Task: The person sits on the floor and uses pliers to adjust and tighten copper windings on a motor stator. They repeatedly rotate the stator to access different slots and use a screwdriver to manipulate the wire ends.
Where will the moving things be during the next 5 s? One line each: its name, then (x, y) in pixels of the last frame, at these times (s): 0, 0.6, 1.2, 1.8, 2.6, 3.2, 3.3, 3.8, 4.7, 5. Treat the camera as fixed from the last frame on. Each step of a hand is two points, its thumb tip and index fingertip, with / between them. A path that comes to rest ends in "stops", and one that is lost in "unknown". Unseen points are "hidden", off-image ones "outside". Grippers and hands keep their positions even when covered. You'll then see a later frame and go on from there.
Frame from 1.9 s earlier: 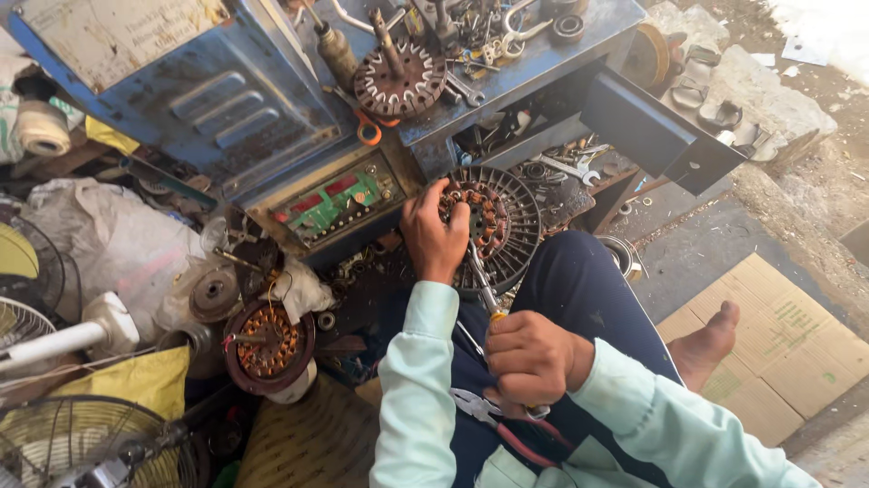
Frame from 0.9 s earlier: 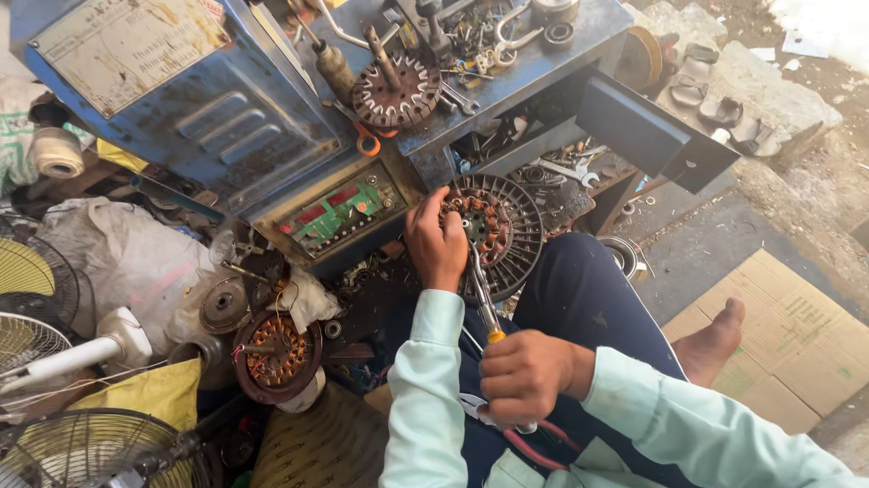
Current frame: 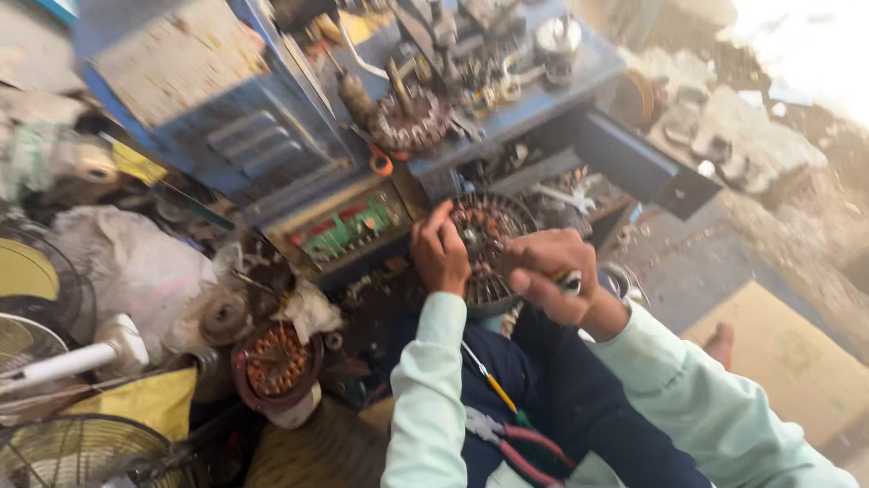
tin snips with red and yellow handles: (540, 267) (541, 356) (532, 359) (532, 360) (533, 363) (536, 365) (536, 366) (536, 366) (577, 365) (595, 356)
left hand: (443, 218)/(448, 201) (444, 243)/(445, 228) (484, 253)/(469, 237) (470, 247)/(466, 232) (481, 275)/(475, 265) (500, 267)/(476, 255) (499, 266)/(475, 254) (496, 264)/(477, 253) (544, 392)/(529, 369) (536, 373)/(527, 356)
right hand: (525, 272)/(521, 254) (602, 321)/(603, 344) (573, 318)/(579, 336) (569, 319)/(577, 340) (569, 321)/(574, 340) (572, 322)/(579, 342) (571, 321)/(578, 342) (571, 322)/(578, 341) (650, 337)/(642, 345) (643, 349)/(640, 336)

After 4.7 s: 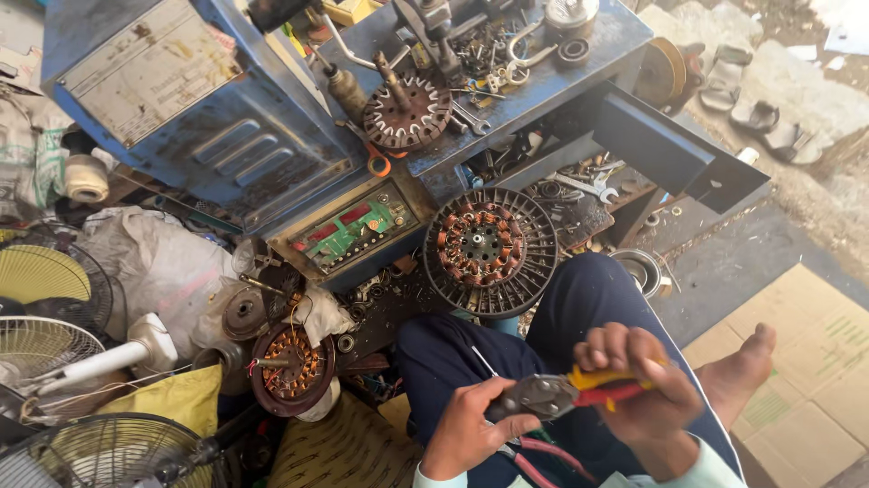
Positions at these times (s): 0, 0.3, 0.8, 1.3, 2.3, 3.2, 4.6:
tin snips with red and yellow handles: (572, 390) (593, 376) (571, 401) (539, 446) (499, 443) (455, 454) (456, 422)
screwdriver with green handle and yellow sleeve: (505, 389) (505, 389) (505, 389) (505, 389) (505, 389) (515, 370) (536, 428)
left hand: (537, 419)/(523, 390) (529, 398)/(521, 378) (510, 358)/(515, 339) (523, 409)/(523, 389) (513, 437)/(489, 407) (447, 425)/(444, 402) (468, 419)/(453, 397)
right hand: (649, 365)/(641, 371) (646, 367)/(644, 352) (595, 414)/(594, 419) (569, 439)/(565, 417) (558, 419)/(552, 407) (527, 370)/(532, 373) (589, 453)/(573, 423)

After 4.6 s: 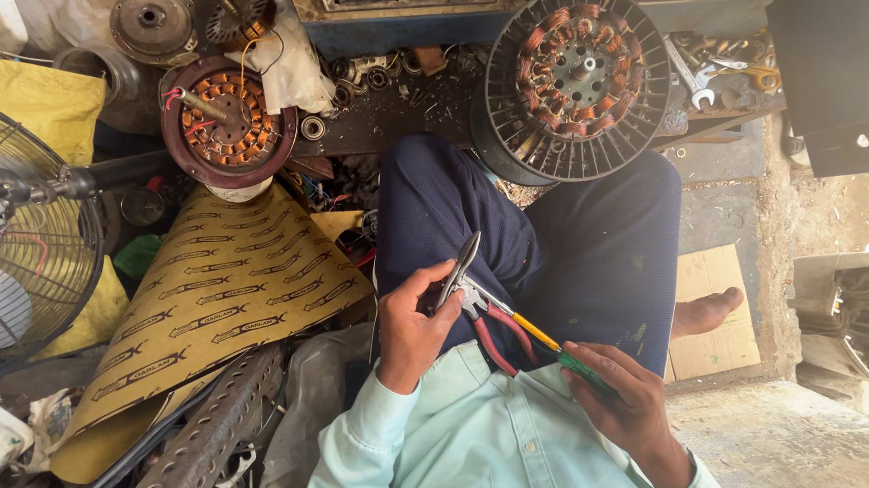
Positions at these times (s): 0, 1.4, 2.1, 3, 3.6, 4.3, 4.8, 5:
screwdriver with green handle and yellow sleeve: (536, 333) (534, 331) (539, 326) (538, 326) (537, 317) (532, 324) (537, 314) (532, 317)
right hand: (567, 372)/(571, 342) (566, 372)/(570, 340) (570, 356)/(574, 330) (566, 349)/(570, 330) (557, 350)/(574, 322) (563, 352)/(557, 330) (565, 338)/(564, 320) (553, 348)/(564, 323)

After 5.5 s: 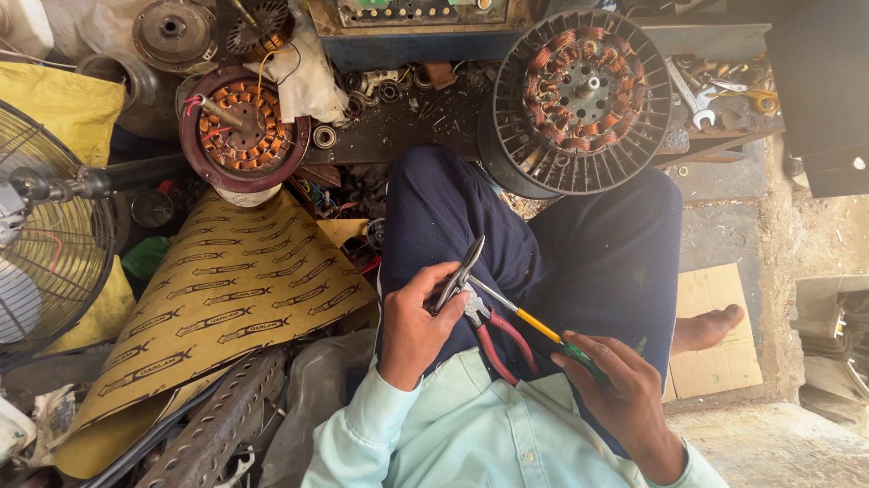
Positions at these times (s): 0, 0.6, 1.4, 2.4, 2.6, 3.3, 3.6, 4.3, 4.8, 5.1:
right hand: (558, 358)/(569, 331) (556, 359)/(567, 334) (561, 362)/(568, 335) (554, 373)/(553, 344) (573, 370)/(564, 338) (567, 362)/(567, 332) (567, 346)/(560, 335) (555, 367)/(558, 336) stops

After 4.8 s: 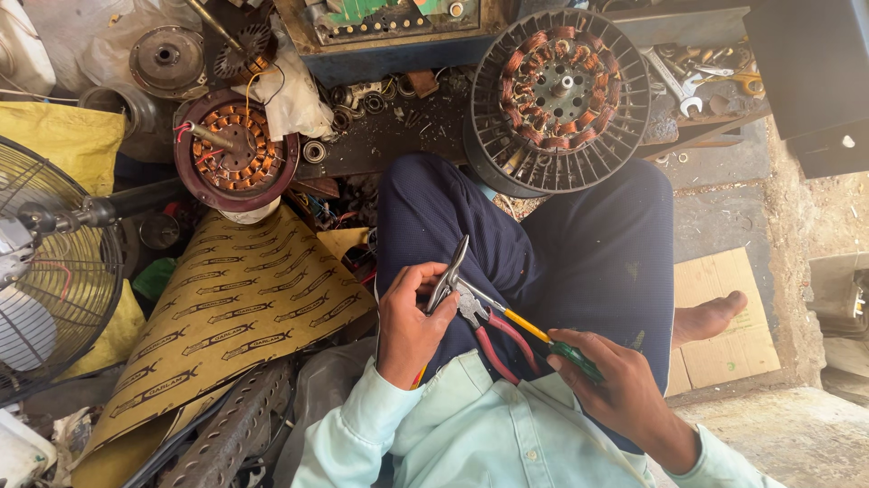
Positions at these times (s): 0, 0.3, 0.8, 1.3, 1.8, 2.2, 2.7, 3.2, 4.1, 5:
tin snips with red and yellow handles: (439, 294) (439, 293) (438, 294) (439, 292) (439, 294) (421, 317) (416, 348) (433, 347) (411, 357) (418, 402)
red-handled combination pliers: (485, 321) (485, 321) (485, 321) (485, 321) (485, 321) (485, 321) (484, 332) (478, 328) (455, 349) (463, 316)
screwdriver with green handle and yellow sleeve: (528, 327) (527, 326) (531, 317) (530, 318) (527, 312) (562, 296) (515, 297) (505, 291) (454, 339) (445, 374)
left hand: (455, 296)/(446, 269) (457, 295)/(446, 270) (452, 295)/(444, 270) (454, 294)/(444, 269) (454, 291)/(439, 268) (441, 287)/(425, 266) (409, 294)/(422, 298) (443, 316)/(442, 301) (362, 306)/(396, 306) (378, 304)/(438, 303)
right hand: (554, 363)/(556, 333) (551, 362)/(554, 333) (559, 353)/(556, 321) (560, 354)/(559, 324) (558, 333)/(550, 306) (552, 351)/(557, 344) (497, 342)/(501, 329) (483, 354)/(504, 346) (470, 388)/(466, 372) (492, 365)/(476, 348)

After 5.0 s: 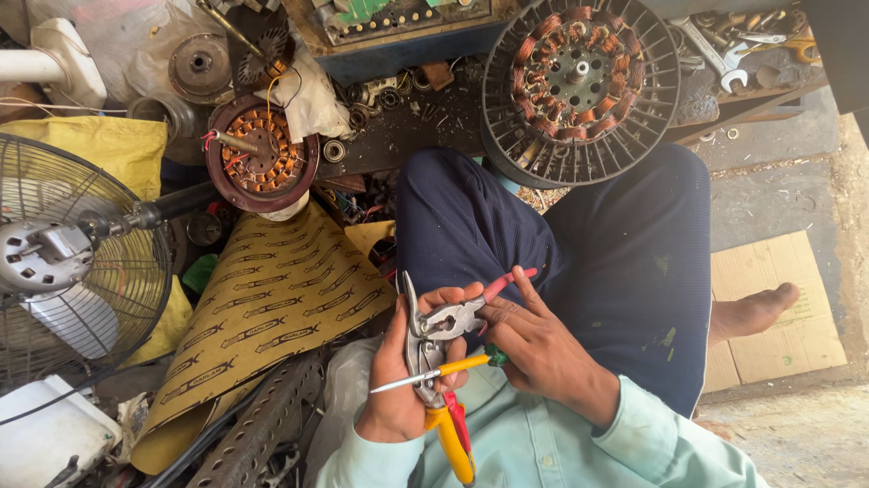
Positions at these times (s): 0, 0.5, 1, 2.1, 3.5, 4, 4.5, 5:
tin snips with red and yellow handles: (433, 394) (441, 382) (443, 375) (423, 358) (442, 380) (441, 379) (444, 375) (460, 365)
red-handled combination pliers: (479, 309) (479, 315) (485, 308) (464, 349) (480, 290) (489, 297) (492, 288) (502, 303)
screwdriver with green handle and yellow sleeve: (464, 365) (467, 368) (477, 362) (505, 327) (494, 347) stops
left hand: (393, 298)/(453, 297) (396, 306)/(455, 299) (395, 299)/(468, 300) (413, 302)/(409, 290) (415, 294)/(469, 281) (435, 308)/(472, 287) (435, 298)/(473, 285) (474, 321)/(484, 297)
right hand: (513, 356)/(495, 341) (504, 363)/(488, 350) (506, 352)/(495, 337) (544, 369)/(530, 331) (519, 310)/(513, 291) (505, 325)/(496, 280) (501, 318)/(497, 289) (495, 283)/(492, 302)

